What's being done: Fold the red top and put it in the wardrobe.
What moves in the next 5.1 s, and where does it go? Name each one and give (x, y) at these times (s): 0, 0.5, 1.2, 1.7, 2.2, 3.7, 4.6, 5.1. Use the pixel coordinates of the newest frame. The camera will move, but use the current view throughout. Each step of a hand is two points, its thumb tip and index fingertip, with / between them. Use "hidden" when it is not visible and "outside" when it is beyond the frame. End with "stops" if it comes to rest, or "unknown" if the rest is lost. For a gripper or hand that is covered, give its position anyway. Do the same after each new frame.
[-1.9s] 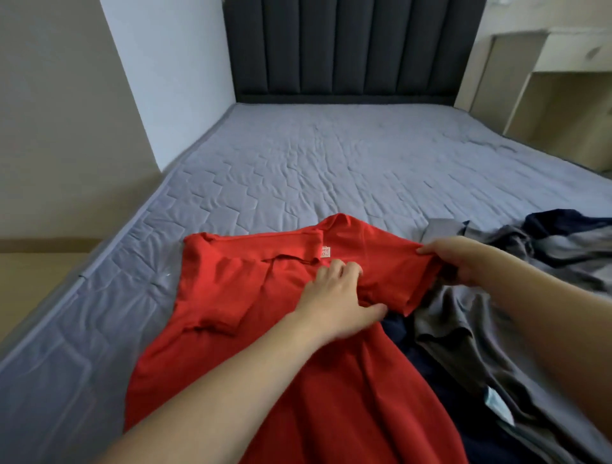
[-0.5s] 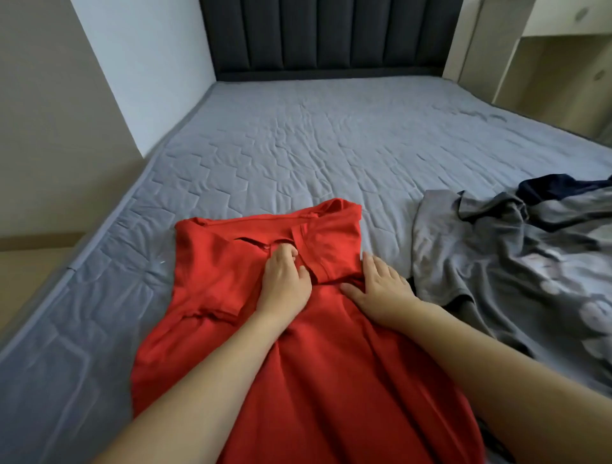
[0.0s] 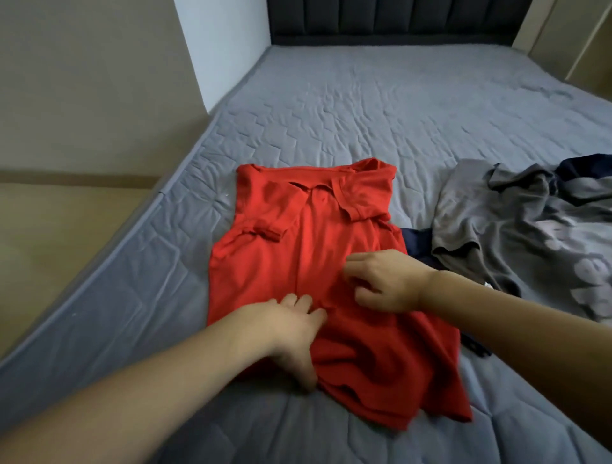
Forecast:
red top: (320, 277) (321, 259) (324, 225) (321, 225) (304, 227) (314, 243) (286, 224) (284, 206)
left hand: (309, 376)/(316, 319) (286, 286)/(287, 281) (256, 192)/(251, 183) (274, 180)/(264, 180) (219, 156)/(208, 149) (397, 313)/(359, 310) (268, 189)/(243, 202) (274, 186)/(256, 165)
right hand: (352, 293)/(355, 286) (345, 349)/(337, 285) (400, 183)/(397, 181) (395, 170)/(394, 171) (342, 162)/(338, 148) (392, 203)/(391, 200) (287, 160)/(312, 172) (302, 162)/(321, 176)

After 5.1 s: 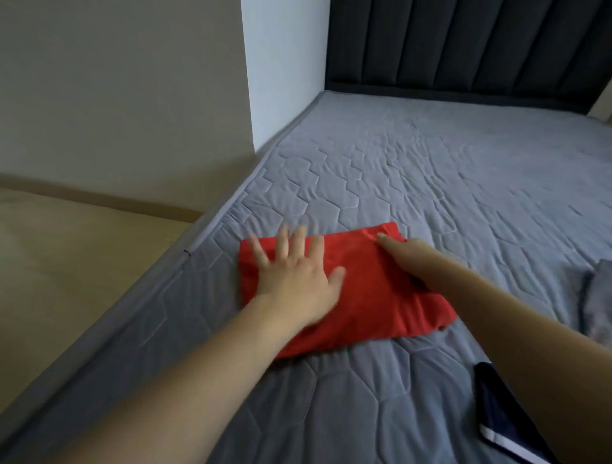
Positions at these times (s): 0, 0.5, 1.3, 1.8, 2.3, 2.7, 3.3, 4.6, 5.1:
red top: (344, 292) (339, 300) (345, 279) hidden hidden hidden hidden hidden hidden
left hand: (341, 270)/(316, 233) (332, 257)/(313, 231) (295, 257)/(288, 248) unknown
right hand: (375, 234)/(393, 252) (365, 246)/(371, 213) (366, 219)/(370, 207) unknown

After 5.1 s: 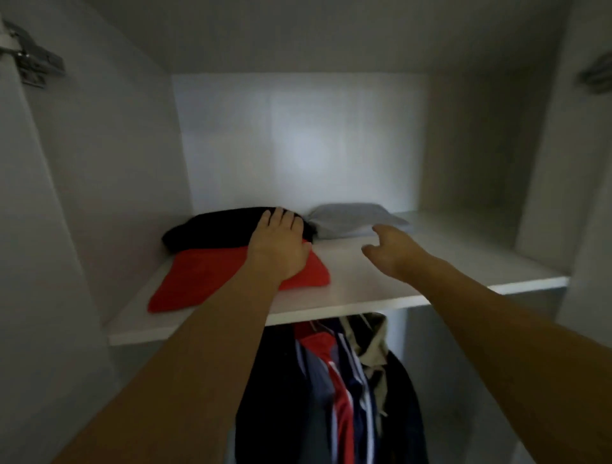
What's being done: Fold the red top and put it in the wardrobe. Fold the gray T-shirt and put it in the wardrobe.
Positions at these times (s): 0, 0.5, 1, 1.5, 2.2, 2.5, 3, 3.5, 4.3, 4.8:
left hand: (308, 241)/(297, 213) outside unknown
right hand: (366, 246)/(375, 227) outside unknown

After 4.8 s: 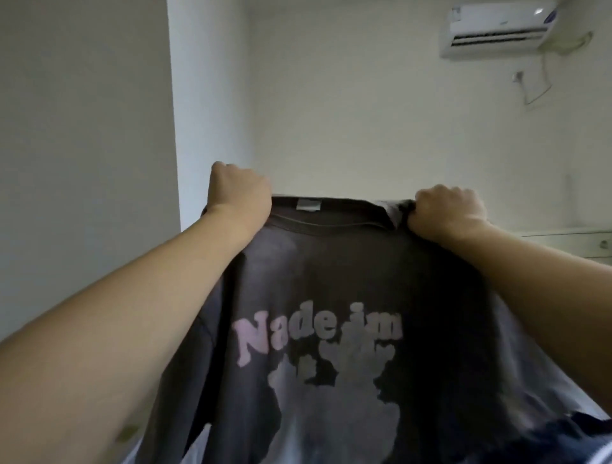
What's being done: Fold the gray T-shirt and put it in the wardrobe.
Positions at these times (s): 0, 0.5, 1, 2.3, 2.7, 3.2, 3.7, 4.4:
gray printed T-shirt: (330, 359) (304, 442) outside (327, 441) outside outside outside outside
left hand: (243, 190)/(251, 201) (249, 322)/(250, 316) (295, 414)/(285, 399) (308, 383)/(304, 382) (317, 427)/(305, 412) outside outside outside
right hand: (415, 205)/(419, 207) (358, 320)/(356, 312) (334, 404)/(345, 391) (372, 385)/(374, 368) (352, 437)/(360, 419) outside (417, 438)/(428, 456) outside

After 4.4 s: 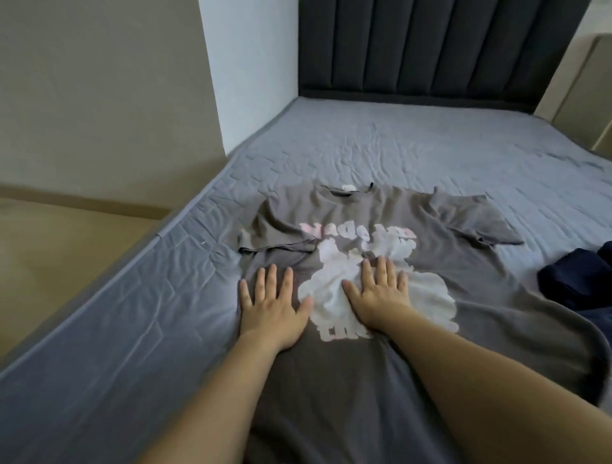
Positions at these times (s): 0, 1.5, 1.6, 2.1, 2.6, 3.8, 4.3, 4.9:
gray printed T-shirt: (368, 306) (360, 287) (360, 287) (368, 282) (354, 294) (383, 291) (348, 268) (385, 298)
left hand: (308, 293)/(286, 264) (318, 189)/(309, 179) (312, 188)/(307, 181) (336, 217)/(327, 211) (288, 217)/(272, 203) (368, 208)/(368, 203) (498, 212)/(482, 210) (397, 213)/(385, 203)
right hand: (346, 277)/(367, 257) (387, 193)/(389, 182) (387, 195)/(385, 184) (402, 216)/(408, 210) (368, 222)/(371, 208) (478, 231)/(506, 227) (523, 261)/(552, 252) (437, 225)/(433, 211)

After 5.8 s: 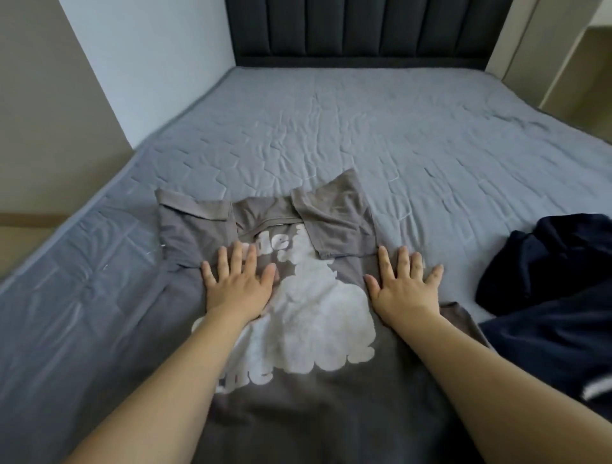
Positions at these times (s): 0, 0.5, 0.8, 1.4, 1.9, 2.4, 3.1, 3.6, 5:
gray printed T-shirt: (301, 325) (287, 408) (284, 388) (282, 328) (269, 294) (260, 281) (280, 260) (278, 261) outside
left hand: (271, 262)/(251, 242) outside outside (161, 285)/(164, 272) (188, 256)/(187, 256) (178, 236)/(172, 244) (213, 202)/(209, 204) (207, 186)/(196, 191) outside
right hand: (368, 273)/(383, 246) outside outside (402, 372)/(425, 353) (340, 319)/(335, 314) (379, 261)/(363, 271) (330, 171)/(326, 159) (349, 186)/(361, 189) outside

